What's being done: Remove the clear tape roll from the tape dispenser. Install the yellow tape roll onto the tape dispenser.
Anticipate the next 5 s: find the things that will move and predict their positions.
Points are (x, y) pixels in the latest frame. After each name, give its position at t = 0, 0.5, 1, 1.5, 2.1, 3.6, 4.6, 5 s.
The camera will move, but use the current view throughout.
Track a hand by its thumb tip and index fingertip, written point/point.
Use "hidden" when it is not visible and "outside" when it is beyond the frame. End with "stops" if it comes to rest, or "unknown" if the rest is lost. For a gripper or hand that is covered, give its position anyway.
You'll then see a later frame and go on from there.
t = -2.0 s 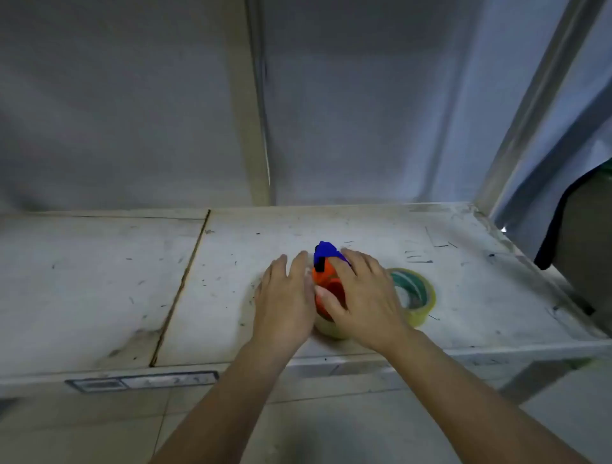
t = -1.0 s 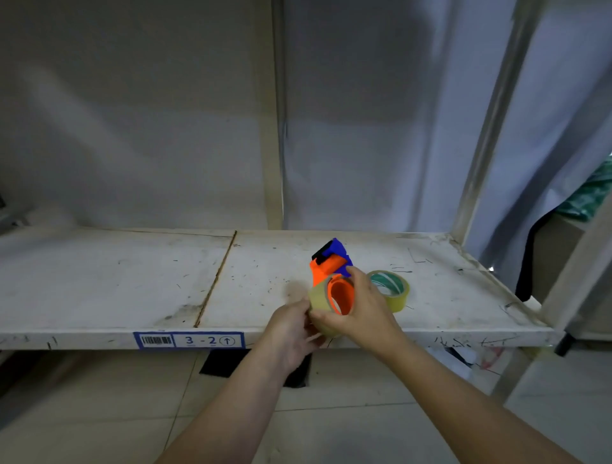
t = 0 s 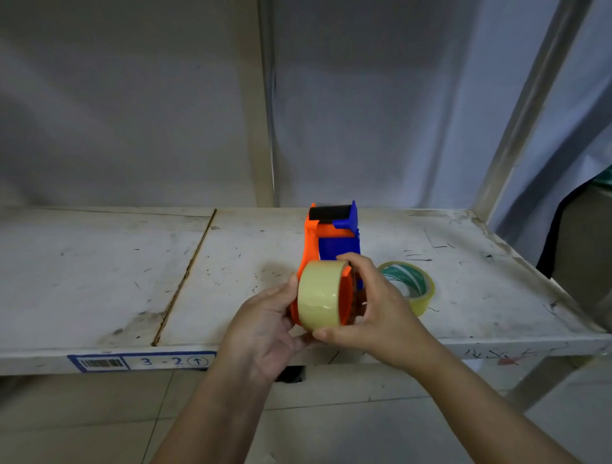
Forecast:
orange and blue tape dispenser: (329, 256) (308, 278) (305, 289) (317, 289) (313, 296) (313, 296) (310, 292) (303, 263)
clear tape roll: (324, 296) (316, 317) (465, 263) (458, 288) (465, 297) stops
yellow tape roll: (405, 288) (405, 288) (405, 288) (405, 288) (362, 273) (321, 274) (326, 268) (332, 265)
left hand: (300, 277)/(312, 279) (273, 277)/(280, 288) (265, 293)/(282, 297) (289, 296)/(277, 290) (311, 258)/(304, 241) (312, 255)/(315, 273) (284, 295)/(295, 292) (281, 281)/(294, 272)
right hand: (316, 336)/(332, 261) (327, 362)/(311, 278) (442, 253)/(488, 246) (441, 272)/(477, 263) (375, 288)/(366, 287) (301, 308)/(341, 228) (317, 271)/(334, 251) (322, 272)/(339, 246)

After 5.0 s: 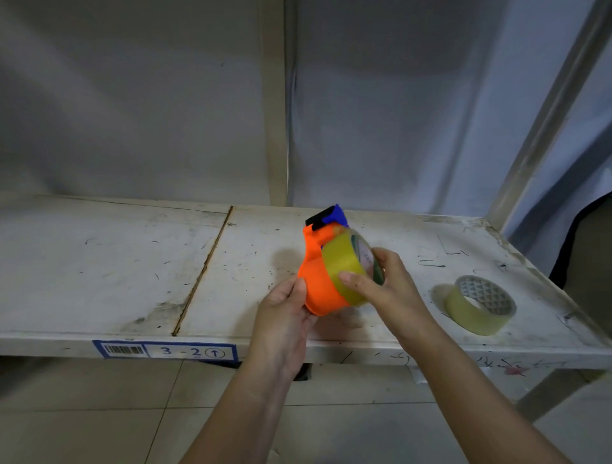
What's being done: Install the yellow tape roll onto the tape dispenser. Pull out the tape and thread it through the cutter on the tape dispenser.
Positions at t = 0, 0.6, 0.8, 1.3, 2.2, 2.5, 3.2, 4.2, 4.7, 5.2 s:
orange and blue tape dispenser: (324, 263) (321, 252) (336, 252) (342, 260) (341, 325) (345, 324) (349, 315) (364, 323) (353, 316) (349, 314)
yellow tape roll: (352, 266) (338, 272) (335, 280) (332, 287) (326, 312) (327, 309) (324, 307) (295, 291) (314, 318) (318, 311)
left hand: (300, 279)/(313, 272) (295, 271)/(317, 262) (312, 278)/(336, 268) (312, 278)/(337, 276) (327, 271)/(319, 285) (353, 315)/(328, 268) (344, 321)/(325, 275) (358, 337)/(343, 293) (348, 335)/(334, 287) (347, 331)/(331, 282)
right hand: (344, 273)/(359, 248) (318, 292)/(349, 257) (315, 291)/(332, 265) (311, 288)/(324, 275) (349, 288)/(362, 310) (347, 287)/(361, 307) (366, 278)/(373, 299) (367, 292)/(389, 318) (390, 288)/(400, 309) (420, 288)/(422, 302)

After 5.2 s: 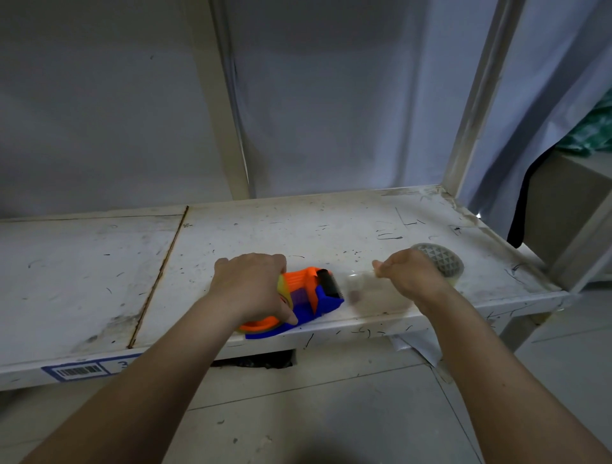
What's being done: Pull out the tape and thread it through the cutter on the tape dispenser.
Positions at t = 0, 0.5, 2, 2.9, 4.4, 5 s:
orange and blue tape dispenser: (298, 299) (268, 296) (289, 290) (291, 290) (276, 284) (284, 287)
yellow tape roll: (273, 301) (240, 295) (262, 292) (266, 292) (257, 310) (262, 315)
left hand: (301, 316)/(285, 270) (273, 311)/(260, 265) (292, 305)/(276, 262) (296, 309)/(281, 263) (272, 288)/(271, 272) (272, 281)/(287, 282)
right hand: (372, 263)/(376, 276) (370, 243)/(370, 266) (337, 246)/(325, 243) (323, 268)/(331, 271) (329, 244)/(327, 239) (323, 246)/(326, 241)

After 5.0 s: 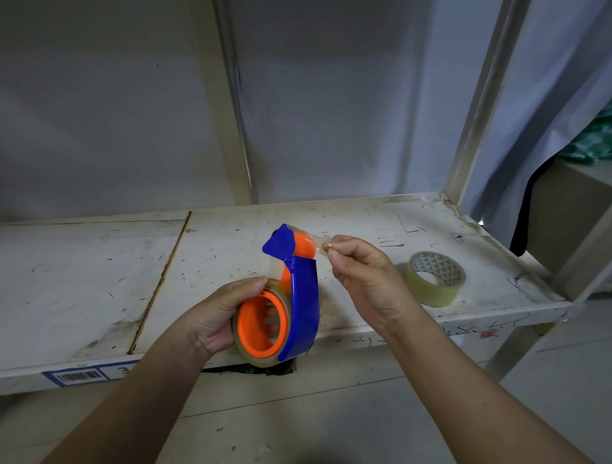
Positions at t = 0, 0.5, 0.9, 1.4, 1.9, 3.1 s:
orange and blue tape dispenser: (285, 295) (287, 282) (290, 288) (297, 273) (297, 276) (308, 273)
yellow tape roll: (262, 323) (269, 311) (270, 316) (278, 302) (285, 305) (302, 300)
left hand: (272, 290)/(287, 290) (276, 279)/(286, 280) (279, 281)/(289, 286) (286, 266)/(299, 272) (295, 272)/(302, 275) (310, 256)/(275, 245)
right hand: (324, 254)/(327, 250) (322, 248)/(323, 251) (312, 266)/(314, 263) (324, 272)/(314, 247) (330, 273)/(317, 244) (405, 278)/(421, 267)

